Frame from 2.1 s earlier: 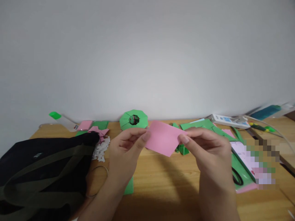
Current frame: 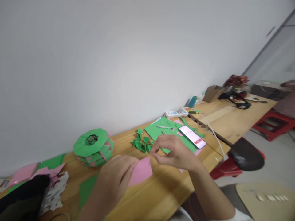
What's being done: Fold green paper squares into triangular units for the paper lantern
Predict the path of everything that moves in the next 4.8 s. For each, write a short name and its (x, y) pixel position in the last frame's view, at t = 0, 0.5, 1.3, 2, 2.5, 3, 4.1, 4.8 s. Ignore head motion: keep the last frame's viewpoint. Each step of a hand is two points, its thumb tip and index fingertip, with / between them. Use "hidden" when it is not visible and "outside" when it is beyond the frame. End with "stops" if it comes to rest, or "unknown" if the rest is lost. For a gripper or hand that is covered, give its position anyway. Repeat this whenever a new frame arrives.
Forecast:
pink paper square: (141, 171) (169, 197) (166, 183) (149, 169) (143, 168) (136, 183) (133, 171) (133, 188)
left hand: (131, 161)/(138, 165) (159, 176)/(163, 182) (150, 168)/(152, 170) (132, 157)/(138, 157) (136, 164)/(136, 158) (127, 164)/(139, 167) (140, 172)/(132, 169) (135, 173)/(137, 167)
right hand: (154, 152)/(155, 157) (172, 175)/(171, 179) (171, 165)/(171, 169) (157, 153)/(157, 155) (151, 157)/(151, 151) (148, 168)/(144, 173) (143, 171)/(142, 172) (140, 173)/(142, 180)

